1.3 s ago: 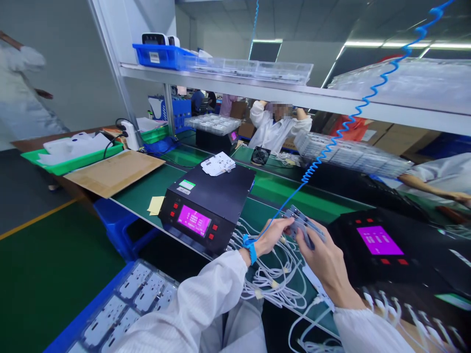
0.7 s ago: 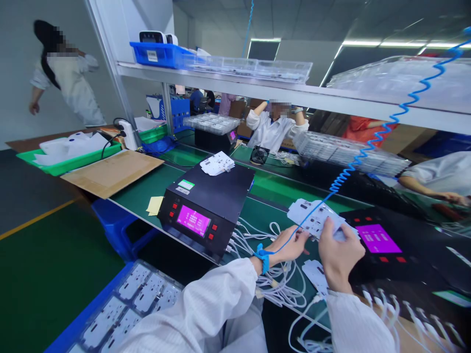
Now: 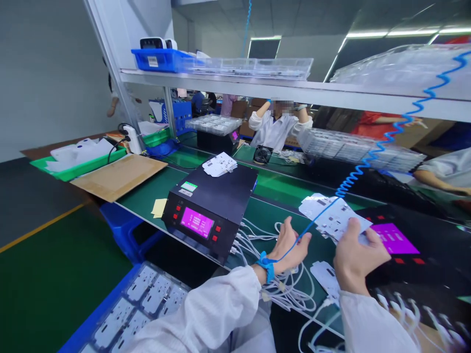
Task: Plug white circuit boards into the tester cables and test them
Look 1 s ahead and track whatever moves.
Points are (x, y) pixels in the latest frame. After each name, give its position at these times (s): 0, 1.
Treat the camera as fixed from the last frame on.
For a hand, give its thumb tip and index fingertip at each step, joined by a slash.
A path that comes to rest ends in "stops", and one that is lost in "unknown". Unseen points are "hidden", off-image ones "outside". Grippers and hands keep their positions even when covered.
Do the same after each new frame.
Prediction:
white circuit board: (324, 213) (261, 278)
white circuit board: (341, 221) (265, 293)
left hand: (310, 234)/(293, 217) (198, 254)/(195, 230)
right hand: (353, 219)/(346, 223) (283, 285)/(278, 279)

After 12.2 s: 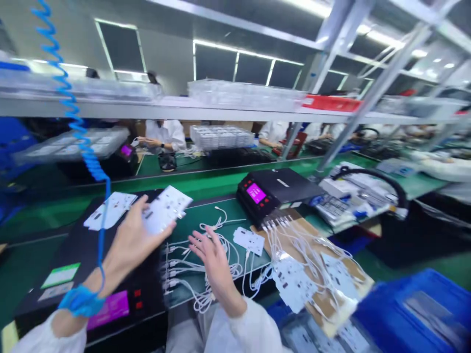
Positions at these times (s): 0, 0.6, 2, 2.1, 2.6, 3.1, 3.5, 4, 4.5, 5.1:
white circuit board: hidden (212, 207) (195, 197) (196, 197) (196, 197) (197, 199) (198, 201) (204, 197) stops
white circuit board: hidden (210, 208) (193, 198) (194, 198) (195, 198) (195, 200) (196, 203) (201, 198) stops
white tester cable: (219, 218) hidden (215, 214) (216, 214) (216, 214) (217, 216) (218, 217) (224, 211) stops
right hand: (205, 240)/(203, 229) (217, 200)/(217, 200) (212, 198)/(209, 200) (212, 198)/(209, 200) (212, 198)/(209, 200) (211, 203)/(209, 203) (211, 200)/(209, 201) (212, 198)/(210, 203) (206, 198)/(203, 198) (203, 197)/(200, 197)

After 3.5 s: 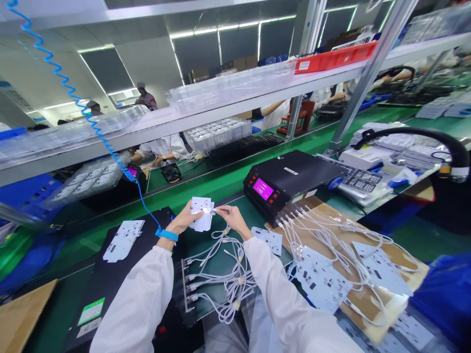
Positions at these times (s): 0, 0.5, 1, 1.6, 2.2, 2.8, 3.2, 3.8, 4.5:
white circuit board: (202, 214) (206, 208) (208, 207) (209, 208) (209, 205) (210, 209) (204, 219) stops
white circuit board: (202, 214) (205, 208) (207, 209) (206, 210) (207, 208) (189, 202) (185, 202) (188, 204) (189, 204)
white tester cable: (227, 224) (231, 218) (231, 217) (232, 218) (232, 218) (219, 230) (223, 217) (212, 237) (212, 237)
left hand: (206, 211)/(201, 199) (205, 214)/(205, 201) (209, 215)/(210, 209) (206, 216)/(208, 211) (206, 216)/(209, 210) (201, 208)/(194, 203) (195, 206)/(190, 203) stops
right hand: (216, 208)/(214, 209) (215, 207)/(215, 212) (209, 209)/(206, 209) (207, 208)/(203, 208) (205, 208)/(202, 208) (211, 201)/(209, 204) (202, 212)/(201, 214) (208, 254)/(205, 255) (207, 253)/(206, 255)

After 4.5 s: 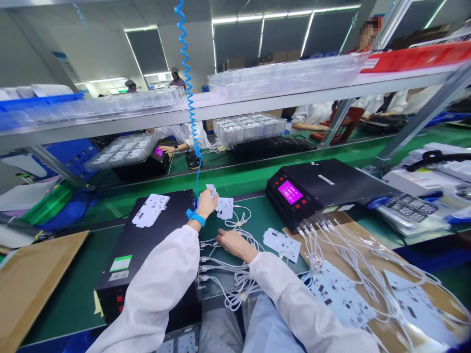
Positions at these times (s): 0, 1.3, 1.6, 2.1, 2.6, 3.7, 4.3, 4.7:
white circuit board: (211, 191) (221, 198) stops
white tester cable: (216, 240) (245, 230) (245, 230) (247, 231) (247, 232) (245, 226) (238, 224) (239, 224)
left hand: (216, 195)/(214, 193) (221, 192)/(216, 189) (220, 192)/(216, 189) (220, 191)/(216, 189) (221, 194)/(216, 184) (223, 198)/(222, 193) stops
right hand: (221, 241)/(219, 243) (238, 203)/(234, 205) (238, 203)/(234, 205) (239, 203)/(234, 205) (237, 207)/(233, 211) (234, 200)/(230, 196) (225, 194)/(221, 193) (224, 194)/(221, 194)

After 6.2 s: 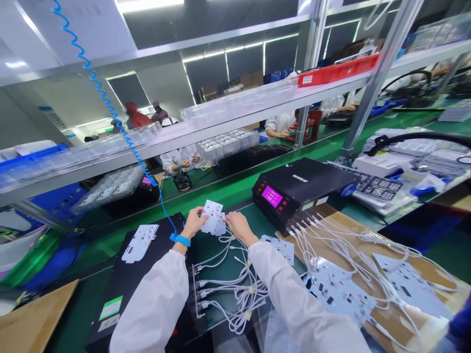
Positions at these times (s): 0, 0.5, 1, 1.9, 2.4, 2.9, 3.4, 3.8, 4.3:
white circuit board: (213, 217) (206, 244) stops
stack of white circuit boards: (140, 243) (140, 243) (164, 240) (214, 233) (204, 213) (201, 213) (202, 217) (203, 221) (203, 223)
white tester cable: (235, 241) (226, 243) (224, 248) (227, 244) stops
white tester cable: hidden hidden hidden hidden (243, 284) (243, 284) (249, 260) (248, 257) (241, 268)
left hand: (210, 216)/(209, 211) (177, 220)/(169, 209) unknown
right hand: (224, 220)/(224, 223) (220, 230)/(222, 232) (213, 237)/(215, 229) (213, 228)/(211, 225) unknown

